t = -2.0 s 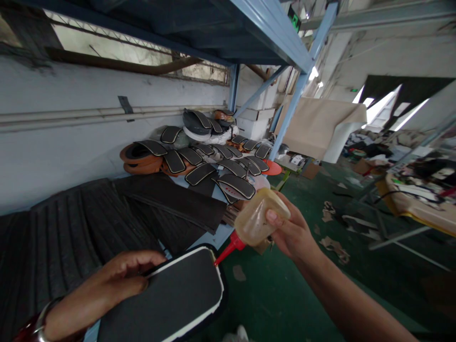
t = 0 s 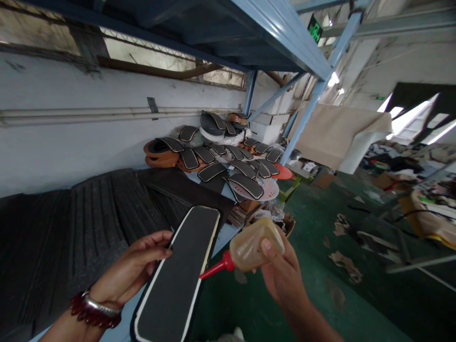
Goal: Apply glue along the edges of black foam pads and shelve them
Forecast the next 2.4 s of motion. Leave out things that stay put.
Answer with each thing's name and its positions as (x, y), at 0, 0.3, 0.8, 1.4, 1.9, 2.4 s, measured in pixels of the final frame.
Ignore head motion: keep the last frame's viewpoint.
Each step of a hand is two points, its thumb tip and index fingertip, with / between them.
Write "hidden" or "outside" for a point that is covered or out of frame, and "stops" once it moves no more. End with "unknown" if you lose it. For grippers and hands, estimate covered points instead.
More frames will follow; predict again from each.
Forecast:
glue bottle with red nozzle: (252, 247) (244, 258) (244, 256) (263, 241) (255, 255) (262, 244)
black foam pad with white border: (178, 274) (175, 274) (168, 262) (183, 245) stops
left hand: (179, 254)/(179, 238) (173, 252)/(173, 238) (159, 250)/(155, 239) (166, 251)/(166, 232) stops
right hand: (265, 240)/(264, 226) (257, 250)/(257, 232) (257, 249)/(257, 231) (277, 238)/(279, 224) (270, 253)/(270, 234) (274, 244)/(277, 226)

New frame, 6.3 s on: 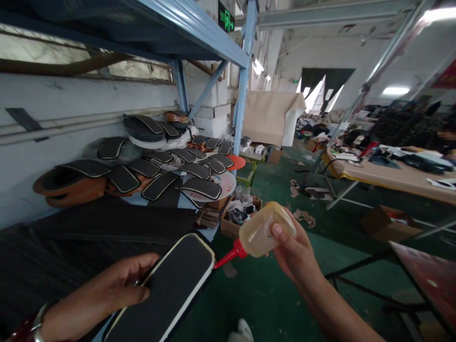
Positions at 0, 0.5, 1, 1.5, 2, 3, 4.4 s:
glue bottle with red nozzle: (262, 232) (255, 227) (248, 239) (233, 268) (240, 238) (224, 237) (200, 296)
black foam pad with white border: (165, 292) (162, 295) (156, 308) (142, 340) outside (141, 340) (134, 315)
left hand: (157, 293)/(175, 270) (152, 297)/(171, 274) (151, 305)/(165, 281) (144, 317)/(156, 288) (138, 333)/(152, 301) (141, 311)/(150, 287) (130, 293)/(133, 277)
right hand: (274, 224)/(270, 210) (265, 219)/(261, 212) (258, 232)/(256, 223) (245, 259)/(242, 242) (248, 236)/(254, 213) (229, 232)/(236, 212) (210, 296)/(213, 249)

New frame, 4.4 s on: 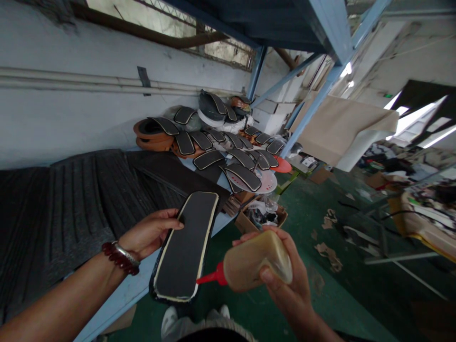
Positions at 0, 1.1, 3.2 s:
glue bottle with red nozzle: (252, 263) (243, 216) hidden
black foam pad with white border: (186, 246) (210, 251) (219, 188)
left hand: (187, 229)/(189, 219) (202, 238)/(202, 225) (212, 176)/(211, 178)
right hand: (267, 268)/(269, 231) (250, 218)/(258, 202) unknown

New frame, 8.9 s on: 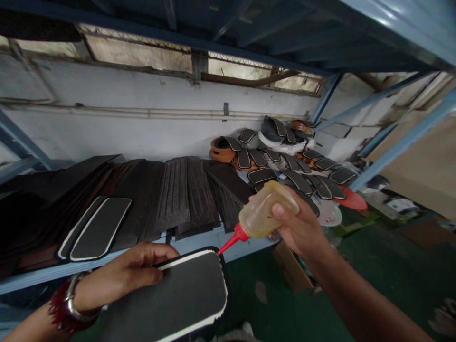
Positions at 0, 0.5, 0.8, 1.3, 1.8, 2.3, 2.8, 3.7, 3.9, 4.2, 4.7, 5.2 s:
glue bottle with red nozzle: (264, 213) (260, 215) (261, 221) (265, 226) (268, 232) (275, 227) (270, 224) (246, 257) (240, 265) (237, 271) (251, 256) (270, 240)
black foam pad with white border: (170, 300) (170, 307) (169, 315) (169, 322) (167, 312) (177, 290) (181, 282) (181, 278) (180, 274) (178, 267) (176, 254) (192, 245)
left hand: (169, 280)/(182, 278) (172, 281)/(185, 280) (172, 286)/(183, 285) (172, 292)/(185, 290) (170, 282)/(182, 282) (173, 270)/(179, 262) (181, 262)/(184, 250) (180, 250)/(180, 240) (179, 247)/(179, 238) (175, 244)/(173, 236) (162, 245)/(158, 238) (173, 249)/(169, 236)
right hand: (273, 204)/(270, 188) (268, 209)/(266, 189) (271, 214)/(267, 194) (274, 221)/(270, 199) (279, 225)/(274, 206) (289, 219)/(283, 211) (281, 216)/(280, 210) (257, 251)/(260, 229) (252, 260)/(255, 234) (250, 269)/(251, 239) (264, 251)/(267, 229) (282, 237)/(287, 221)

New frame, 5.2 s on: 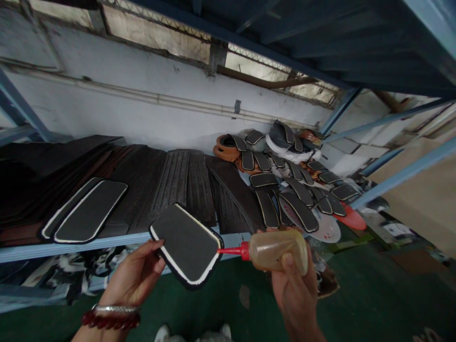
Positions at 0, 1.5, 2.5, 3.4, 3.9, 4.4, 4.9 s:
glue bottle with red nozzle: (273, 252) (273, 245) (282, 259) (270, 224) (276, 244) (277, 240) (266, 249)
black foam pad with white border: (186, 244) (174, 219) (179, 216) (172, 291) (173, 287) (174, 284) (178, 280)
left hand: (166, 245)/(163, 231) (175, 227)/(170, 223) (175, 211)/(176, 201) (159, 291)/(167, 278) unknown
right hand: (288, 252)/(293, 234) (280, 240)/(277, 236) (288, 258)/(287, 253) (285, 219)/(281, 205) (290, 241)/(287, 218) (290, 236)/(289, 229) (280, 246)/(278, 235)

